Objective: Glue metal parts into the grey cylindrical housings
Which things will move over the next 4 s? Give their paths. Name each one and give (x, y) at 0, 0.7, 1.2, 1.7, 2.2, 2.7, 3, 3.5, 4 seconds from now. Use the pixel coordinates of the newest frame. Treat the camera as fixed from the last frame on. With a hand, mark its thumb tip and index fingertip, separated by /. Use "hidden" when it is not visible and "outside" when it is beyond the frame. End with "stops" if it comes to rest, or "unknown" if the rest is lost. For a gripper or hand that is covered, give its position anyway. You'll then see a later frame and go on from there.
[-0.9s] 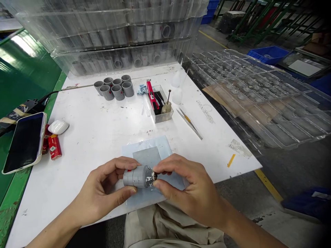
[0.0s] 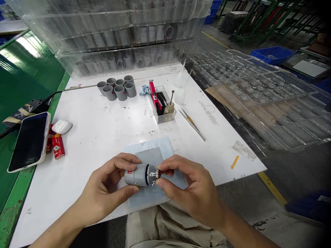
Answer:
grey cylindrical housing: (136, 175) (136, 175) (136, 176) (136, 175) (135, 166) (140, 164) (147, 168) (145, 162) (144, 161)
metal part with grey cap: (154, 175) (153, 176) (153, 176) (151, 175) (151, 162) (148, 166) (147, 169) (145, 164) (144, 163)
thin metal applicator rod: (172, 98) (172, 98) (172, 98) (172, 98) (172, 98) (172, 98) (172, 98) (170, 99) (157, 136)
left hand: (136, 185)/(134, 170) (135, 185)/(134, 171) (137, 185)/(135, 170) (138, 186)/(135, 170) (133, 176)/(138, 158) (140, 172)/(149, 149) (146, 173)/(150, 156) (147, 170)/(143, 148) (146, 170)/(138, 145)
right hand: (162, 179)/(160, 173) (164, 181)/(157, 174) (163, 180)/(156, 174) (160, 179)/(154, 174) (158, 179)/(151, 157) (171, 151)/(166, 143) (180, 99)/(178, 95) (174, 95)/(173, 97) (164, 133)/(158, 128)

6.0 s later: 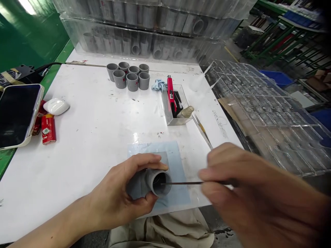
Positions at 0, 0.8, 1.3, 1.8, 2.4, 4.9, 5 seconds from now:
thin metal applicator rod: (199, 183) (180, 175) (209, 138) (235, 105) (193, 103) stops
left hand: (152, 193)/(160, 158) (151, 193)/(161, 157) (152, 192)/(161, 157) (149, 190)/(160, 158) (150, 189)/(158, 157) (17, 131)/(20, 117) (85, 105)/(87, 98)
right hand: (203, 173)/(205, 177) (184, 174)/(176, 174) unknown

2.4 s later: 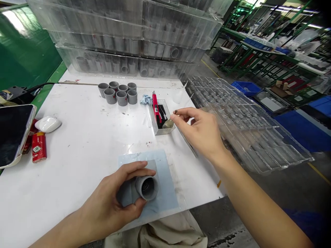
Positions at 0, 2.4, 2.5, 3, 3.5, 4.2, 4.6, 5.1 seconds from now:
white glue bottle: (179, 111) (179, 111) (179, 111) (179, 111) (207, 105) (195, 153) (175, 159) (168, 158)
grey cylindrical housing: (110, 96) (110, 96) (110, 96) (112, 120) (128, 172) (125, 172) (127, 177) (126, 180)
left hand: (140, 196)/(146, 165) (12, 151)/(14, 137) (78, 122)/(80, 115) (113, 121)/(107, 123) (135, 180)/(127, 160) (129, 181)/(125, 160) (130, 186)/(127, 165) (129, 187)/(128, 166)
right hand: (176, 115)/(175, 115) (182, 145)/(180, 145) (183, 145)/(180, 144) (196, 132)/(191, 130) (204, 104)/(203, 95) (204, 151)/(175, 164) (174, 156)/(158, 169) (158, 153)/(168, 178)

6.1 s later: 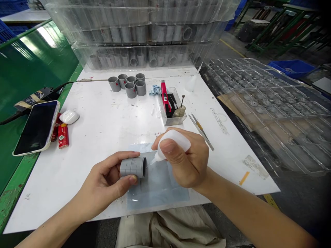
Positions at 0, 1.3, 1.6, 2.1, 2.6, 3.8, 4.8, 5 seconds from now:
white glue bottle: (172, 144) (174, 140) (175, 140) (176, 140) (211, 148) (188, 155) (189, 147) (186, 147)
left hand: (137, 172)/(135, 155) (138, 171)/(137, 157) (137, 170)/(138, 158) (130, 170)/(139, 161) (140, 176)/(136, 152) (142, 177)/(138, 159) (140, 173)/(136, 160) (139, 173)/(136, 160)
right hand: (160, 133)/(172, 165) (163, 128)/(167, 161) (164, 127)/(164, 160) (168, 127)/(162, 157) (226, 133)/(189, 153) (175, 146)/(167, 163) (189, 137)/(169, 154) (182, 135)/(168, 159)

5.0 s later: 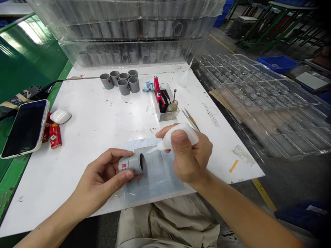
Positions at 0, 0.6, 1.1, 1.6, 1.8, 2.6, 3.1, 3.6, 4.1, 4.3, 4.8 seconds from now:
white glue bottle: (178, 138) (175, 138) (174, 140) (180, 136) (182, 134) (177, 138) (175, 137) (173, 140) (172, 139) (169, 140) (169, 138)
left hand: (135, 167)/(132, 156) (135, 167)/(131, 155) (135, 167)/(130, 155) (136, 171)/(132, 152) (138, 172)/(132, 154) (134, 175)/(133, 158) (134, 177)/(133, 159) (134, 177)/(133, 160) (134, 175)/(130, 168) stops
right hand: (172, 125)/(162, 150) (166, 123)/(160, 151) (165, 124)/(157, 150) (180, 119)/(164, 143) (183, 117)/(165, 141) (169, 122)/(158, 143) (166, 125)/(157, 144) (163, 127)/(156, 148) (162, 124)/(158, 148) (159, 127)/(156, 151) (159, 123)/(156, 150)

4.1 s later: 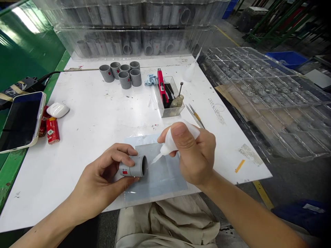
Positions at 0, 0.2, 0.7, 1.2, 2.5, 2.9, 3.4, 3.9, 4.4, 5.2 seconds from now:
white glue bottle: (179, 137) (175, 138) (175, 136) (178, 134) (201, 94) stops
metal part with grey cap: hidden hidden hidden hidden hidden hidden (264, 99) (201, 152) (198, 150) (170, 156)
right hand: (169, 120)/(163, 146) (165, 123)/(160, 149) (165, 119)/(160, 148) (169, 118)/(161, 144) (228, 86)/(232, 81) (257, 93)/(262, 93) (262, 94)/(267, 95) (219, 153)/(199, 152) (201, 149)/(213, 156) (185, 158)/(173, 152)

